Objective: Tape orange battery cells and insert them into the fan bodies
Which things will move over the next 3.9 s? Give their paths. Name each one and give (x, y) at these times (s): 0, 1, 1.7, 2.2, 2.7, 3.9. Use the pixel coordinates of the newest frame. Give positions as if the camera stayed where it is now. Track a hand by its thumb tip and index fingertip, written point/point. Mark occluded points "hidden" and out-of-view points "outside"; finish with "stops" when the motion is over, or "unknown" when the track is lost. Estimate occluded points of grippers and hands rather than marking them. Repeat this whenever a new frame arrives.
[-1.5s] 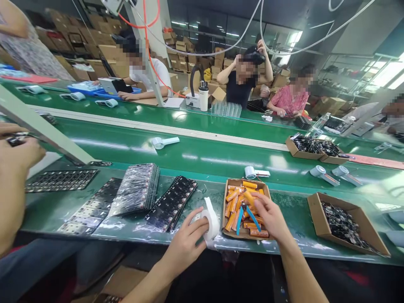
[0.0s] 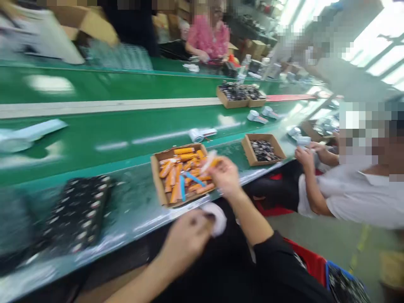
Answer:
white tape roll: (213, 220) (187, 174) stops
light blue fan body: (27, 136) (77, 131) (165, 129) (169, 129) (173, 129) (182, 128)
orange battery cell: (213, 163) (242, 165) (180, 122) (178, 131) hidden (194, 131)
left hand: (206, 225)/(215, 221) (87, 141)/(86, 137) (168, 126)/(170, 128) (176, 125)/(174, 126) (181, 126)/(177, 124) (186, 122)/(188, 125)
right hand: (214, 165)/(218, 158) (239, 164)/(243, 160) (177, 129)/(173, 119) (179, 137)/(173, 131) (178, 135)/(178, 132) (192, 129)/(190, 129)

